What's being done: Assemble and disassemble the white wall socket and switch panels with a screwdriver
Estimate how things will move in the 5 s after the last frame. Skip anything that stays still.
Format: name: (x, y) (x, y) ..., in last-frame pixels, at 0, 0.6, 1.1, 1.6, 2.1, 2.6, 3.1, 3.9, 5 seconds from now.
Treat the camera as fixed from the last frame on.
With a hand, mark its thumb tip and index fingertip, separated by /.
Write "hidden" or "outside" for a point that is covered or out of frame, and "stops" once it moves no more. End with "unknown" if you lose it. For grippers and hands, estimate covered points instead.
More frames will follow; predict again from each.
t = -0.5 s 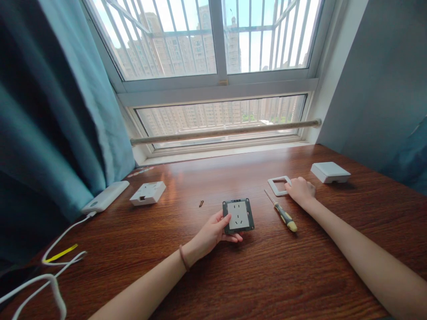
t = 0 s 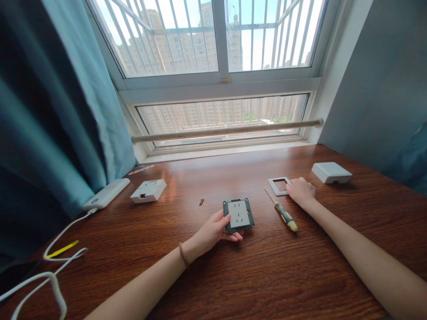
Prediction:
grey and white socket module: (238, 214) (239, 215) (241, 213) (242, 213) (242, 214) (247, 194) (255, 188) (259, 187) (250, 198)
white socket mounting box: (149, 190) (149, 190) (149, 190) (149, 190) (149, 190) (150, 190) (176, 196) (245, 212) (244, 220)
left hand: (234, 214)/(238, 215) (235, 214)/(238, 211) (236, 217)/(235, 211) (237, 219)/(239, 212) (237, 217)/(239, 210) (164, 188)/(145, 183) unknown
right hand: (289, 184)/(292, 186) (250, 235)/(243, 196) (252, 231)/(245, 192) (253, 234)/(245, 193) (251, 231)/(244, 196) (250, 212)/(257, 183) (265, 193)/(255, 193) (263, 192)/(252, 192) (251, 210)/(246, 198)

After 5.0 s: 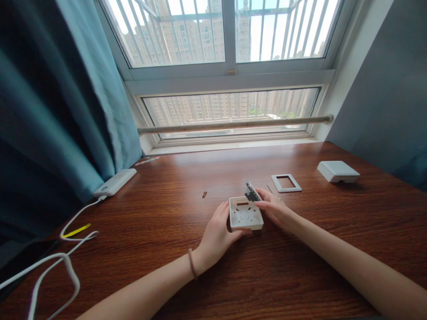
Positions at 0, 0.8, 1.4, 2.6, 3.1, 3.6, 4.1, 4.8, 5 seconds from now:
grey and white socket module: (253, 193) (245, 207) (245, 208) (247, 209) stops
white socket mounting box: (246, 213) (244, 223) (246, 223) (247, 224) (248, 224) stops
yellow and grey screwdriver: (274, 194) (274, 194) (274, 194) (274, 194) (274, 194) (274, 194) (281, 210) (276, 178) (277, 179)
left hand: (246, 231)/(241, 202) (238, 223)/(232, 193) (240, 226)/(234, 195) (240, 229)/(234, 195) (241, 229)/(234, 196) (241, 228)/(234, 197) (243, 229)/(235, 198) (238, 223)/(232, 195) (207, 191)/(208, 187)
right hand: (253, 204)/(248, 193) (251, 228)/(245, 190) (254, 227)/(247, 189) (263, 225)/(251, 185) (262, 225)/(250, 186) (262, 210)/(256, 186) (276, 198)/(277, 195) (275, 182)/(272, 175) (279, 180)/(275, 178)

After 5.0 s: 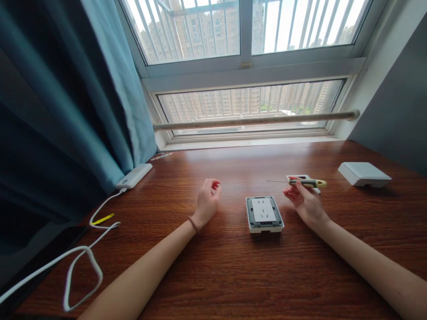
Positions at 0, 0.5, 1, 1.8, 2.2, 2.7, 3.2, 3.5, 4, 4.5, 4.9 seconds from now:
yellow and grey screwdriver: (302, 182) (301, 185) (301, 183) (286, 162) (280, 165) (279, 166) (270, 170) (268, 168) (265, 171) stops
small dark screw: (216, 192) (215, 193) (226, 193) (249, 193) (248, 196) (249, 196) (252, 200) (251, 202) (252, 205) stops
left hand: (221, 189)/(221, 185) (216, 191)/(215, 192) (213, 194)/(211, 195) (250, 196)/(249, 197) (251, 199)/(250, 200) (251, 199)/(251, 200) (254, 203)/(253, 204) (253, 205)/(252, 205) (254, 208)/(253, 208) stops
right hand: (297, 182)/(292, 179) (296, 183)/(292, 181) (298, 181)/(292, 180) (275, 162)/(279, 167) (272, 166)/(277, 169) (271, 168)/(276, 171) (266, 182)/(266, 162) (267, 180)/(274, 143) (265, 182)/(269, 147) (267, 184)/(266, 151) (266, 185)/(265, 152)

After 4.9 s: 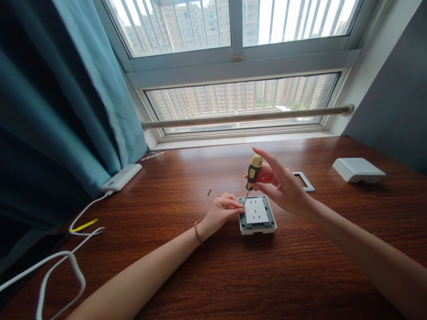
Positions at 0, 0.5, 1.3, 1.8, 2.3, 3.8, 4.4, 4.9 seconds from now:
yellow and grey screwdriver: (253, 174) (243, 175) (246, 179) (249, 181) (247, 180) (251, 178) (251, 180) (247, 178)
left hand: (245, 210)/(244, 211) (245, 210)/(245, 211) (245, 210)/(246, 209) (245, 210)/(246, 209) (247, 221)/(246, 196) (251, 234)/(249, 196) stops
right hand: (256, 185)/(255, 150) (244, 180)/(235, 159) (251, 172)/(238, 160) (245, 176)/(245, 164) (253, 172)/(241, 164) (248, 169)/(251, 158) (247, 175)/(250, 165) (251, 172)/(239, 156)

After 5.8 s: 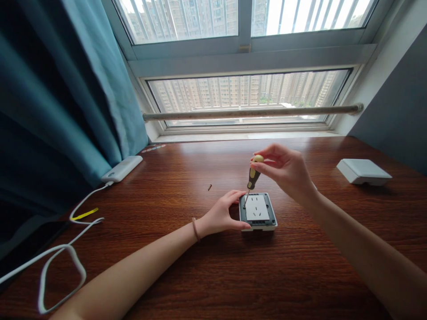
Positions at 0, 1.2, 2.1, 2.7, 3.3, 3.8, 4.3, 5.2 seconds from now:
right hand: (253, 166)/(255, 158) (257, 162)/(248, 149) (262, 161)/(248, 155) (254, 166)/(248, 159) (257, 168)/(249, 158) (261, 167)/(246, 150) (258, 164)/(244, 153) (256, 166)/(241, 155)

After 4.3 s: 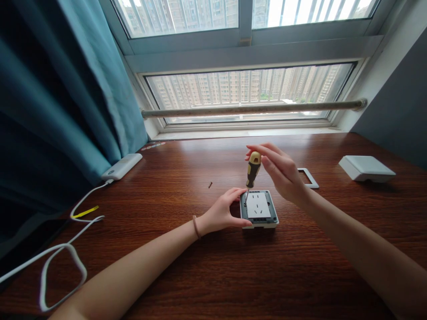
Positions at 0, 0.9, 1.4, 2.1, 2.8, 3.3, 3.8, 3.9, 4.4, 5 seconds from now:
right hand: (260, 161)/(246, 149) (258, 163)/(243, 151) (250, 171)/(244, 159) (251, 165)/(246, 154) (254, 171)/(248, 162) (249, 172)/(244, 162) (250, 167)/(247, 152) (252, 166)/(244, 147) (252, 172)/(245, 161) (242, 175)/(257, 168)

